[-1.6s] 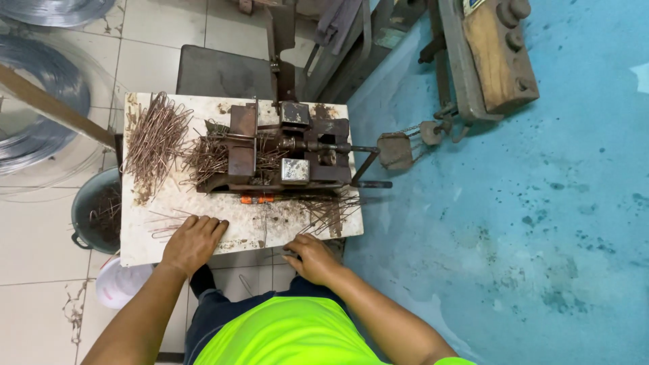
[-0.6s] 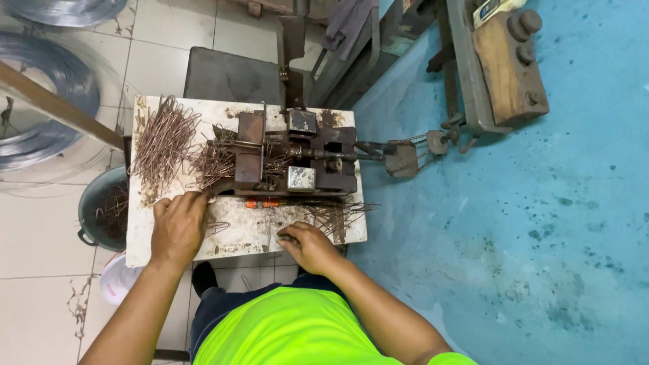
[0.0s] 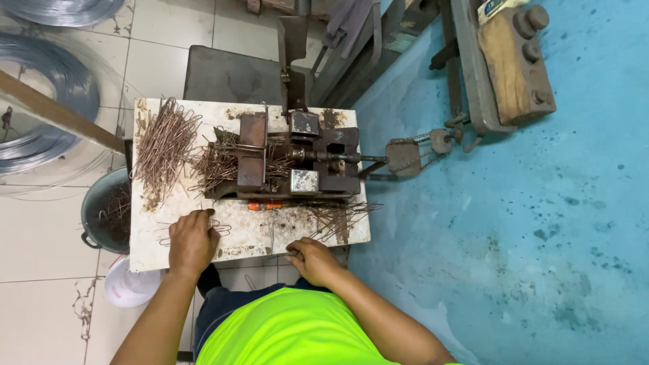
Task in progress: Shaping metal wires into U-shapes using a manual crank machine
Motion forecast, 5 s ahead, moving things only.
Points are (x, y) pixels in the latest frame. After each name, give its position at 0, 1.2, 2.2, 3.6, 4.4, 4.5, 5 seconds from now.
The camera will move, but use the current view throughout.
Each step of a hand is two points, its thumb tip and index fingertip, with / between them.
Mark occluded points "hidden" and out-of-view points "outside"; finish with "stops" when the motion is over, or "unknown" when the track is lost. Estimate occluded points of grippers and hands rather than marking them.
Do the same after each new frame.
metal crank handle: (371, 170) (371, 170) (371, 170) (372, 170) (414, 198) (440, 181) (371, 157)
hinged metal clamp lever: (293, 39) (293, 39) (293, 39) (293, 39) (297, 27) (303, 53) (308, 178)
bent copper-coloured wire: (211, 227) (298, 188) (278, 152) hidden hidden hidden hidden
left hand: (212, 234)/(211, 214) (268, 195)/(276, 183) (282, 176)/(274, 148) (264, 172)/(276, 133) outside outside (346, 230)/(328, 226)
right hand: (289, 259)/(288, 250) (330, 197)/(329, 192) (303, 158)/(304, 156) (359, 185)/(363, 179) (405, 237)/(396, 206) (422, 205)/(418, 171) (361, 170)/(350, 157)

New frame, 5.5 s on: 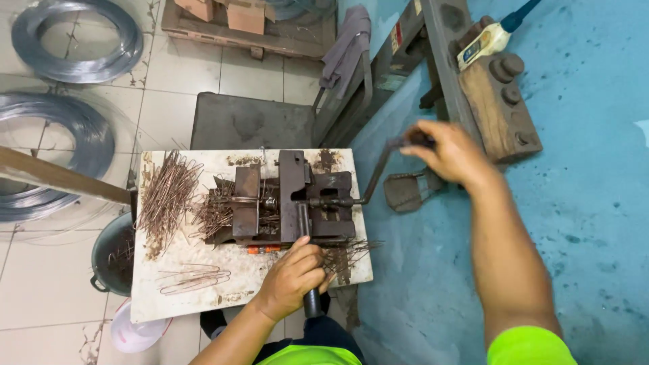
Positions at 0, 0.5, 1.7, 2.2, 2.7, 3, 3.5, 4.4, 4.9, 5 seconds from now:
metal crank handle: (379, 170) (378, 229) (361, 231) (387, 175) (400, 257) (392, 251) (384, 237) (378, 238) (357, 202) (357, 202)
hinged metal clamp lever: (303, 225) (301, 222) (302, 220) (304, 217) (312, 203) (294, 124) (278, 90) stops
left hand: (333, 274)/(319, 279) (332, 269)/(313, 279) (332, 269)/(314, 275) (335, 267)/(320, 276) (352, 204)/(332, 224) (330, 100)/(290, 94) (280, 147)/(283, 107) (266, 209)/(276, 203) (208, 255)/(202, 224) (216, 271)/(214, 250)
right hand: (403, 152)/(408, 140) (409, 272)/(401, 258) (367, 270)/(364, 251) (404, 162)/(409, 141) (403, 285)/(402, 272) (387, 277)/(392, 263) (381, 264)/(383, 253) (380, 269)/(381, 255) (301, 290)/(300, 272) (290, 295)/(289, 279)

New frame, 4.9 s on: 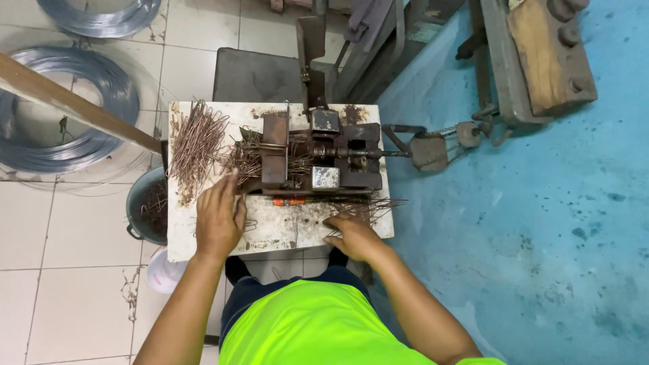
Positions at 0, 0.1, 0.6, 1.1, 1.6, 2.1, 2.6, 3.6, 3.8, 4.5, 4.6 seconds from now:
metal crank handle: (398, 140) (398, 140) (398, 140) (398, 140) (398, 140) (398, 140) (398, 140) (400, 159) (395, 134) (428, 203) (462, 185)
bent copper-coloured wire: hidden hidden hidden (297, 209) (310, 176) (300, 146) (294, 152) hidden hidden hidden hidden
left hand: (241, 202)/(236, 171) (247, 220)/(245, 200) (259, 227)/(256, 224) (295, 201)/(294, 197) (280, 172)/(274, 168) (300, 177)/(292, 148) (302, 160)/(291, 152) (290, 171)/(298, 131) (290, 172)/(303, 129) outside outside
right hand: (328, 241)/(327, 225) (317, 245)/(316, 231) (330, 247)/(328, 235) (318, 231)/(314, 220) (349, 181)/(347, 177) (332, 155)/(329, 153) (312, 174)/(307, 172) (384, 174)/(388, 137) (384, 168)/(389, 129) (423, 243)/(412, 212) (452, 206)/(443, 179)

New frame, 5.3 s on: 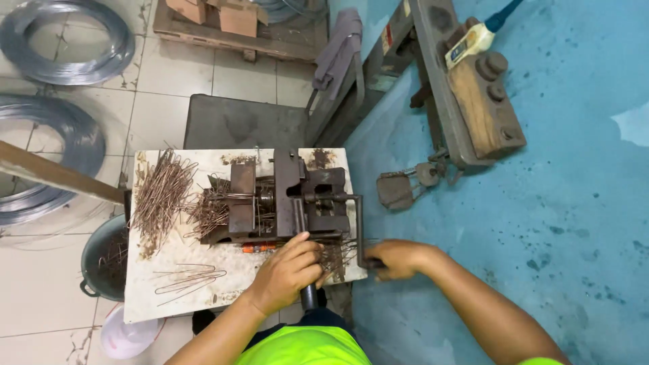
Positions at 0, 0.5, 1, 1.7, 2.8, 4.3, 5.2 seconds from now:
metal crank handle: (360, 231) (350, 195) (355, 167) (355, 166) (397, 257) (370, 237) (370, 237)
hinged metal clamp lever: (300, 218) (295, 216) (296, 218) (297, 215) (307, 211) (281, 101) (281, 101)
bent copper-coloured wire: hidden hidden hidden hidden hidden (201, 277) (260, 259)
left hand: (327, 274)/(317, 273) (326, 296)/(313, 274) (324, 279)/(314, 275) (326, 271)/(316, 272) (343, 230)/(324, 231) (214, 291)/(216, 277) (242, 247)/(239, 240)
right hand: (379, 280)/(375, 268) (346, 195)/(350, 192) (374, 140)/(378, 128) (369, 138)/(371, 129) (398, 279)/(397, 264) (296, 303)/(291, 288) (287, 291)/(282, 279)

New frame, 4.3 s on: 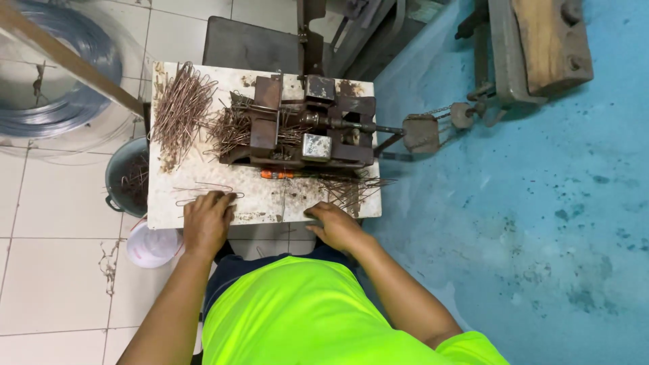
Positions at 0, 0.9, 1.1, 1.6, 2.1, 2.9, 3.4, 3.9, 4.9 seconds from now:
bent copper-coloured wire: (219, 195) (281, 173) (291, 162) (303, 141) (299, 113) (280, 112) hidden hidden hidden
left hand: (231, 210)/(233, 197) (264, 158)/(261, 151) (259, 148)/(253, 151) (261, 124)/(258, 130) (291, 136)/(283, 109) (276, 123)/(280, 117) (271, 130)/(286, 101) (284, 137)/(300, 88) outside
right hand: (310, 230)/(306, 215) (306, 209)/(301, 198) (321, 186)/(319, 177) (342, 149)/(339, 145) (331, 116)/(331, 113) (346, 151)/(345, 143) (382, 152)/(383, 150) (375, 172)/(379, 161) (373, 198)/(373, 182)

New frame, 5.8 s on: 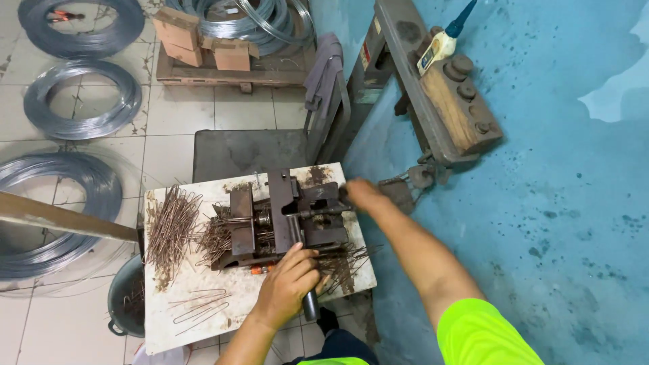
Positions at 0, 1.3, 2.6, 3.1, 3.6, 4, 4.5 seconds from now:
metal crank handle: (346, 200) (354, 177) (355, 172) (390, 246) (379, 244) (371, 236) (356, 204)
hinged metal clamp lever: (295, 235) (298, 235) (297, 233) (296, 186) (263, 114) (261, 121) (261, 121)
left hand: (329, 281)/(318, 280) (330, 275)/(316, 287) (330, 273)/(316, 280) (318, 152)/(299, 176) (269, 123)/(256, 94) (258, 223)/(260, 219) (228, 245)/(233, 233)
right hand: (349, 199)/(349, 200) (366, 150)/(369, 138) (362, 147)/(363, 134) (401, 283)/(402, 273) (384, 274)/(389, 266) (378, 266)/(378, 253) (314, 296)/(314, 285)

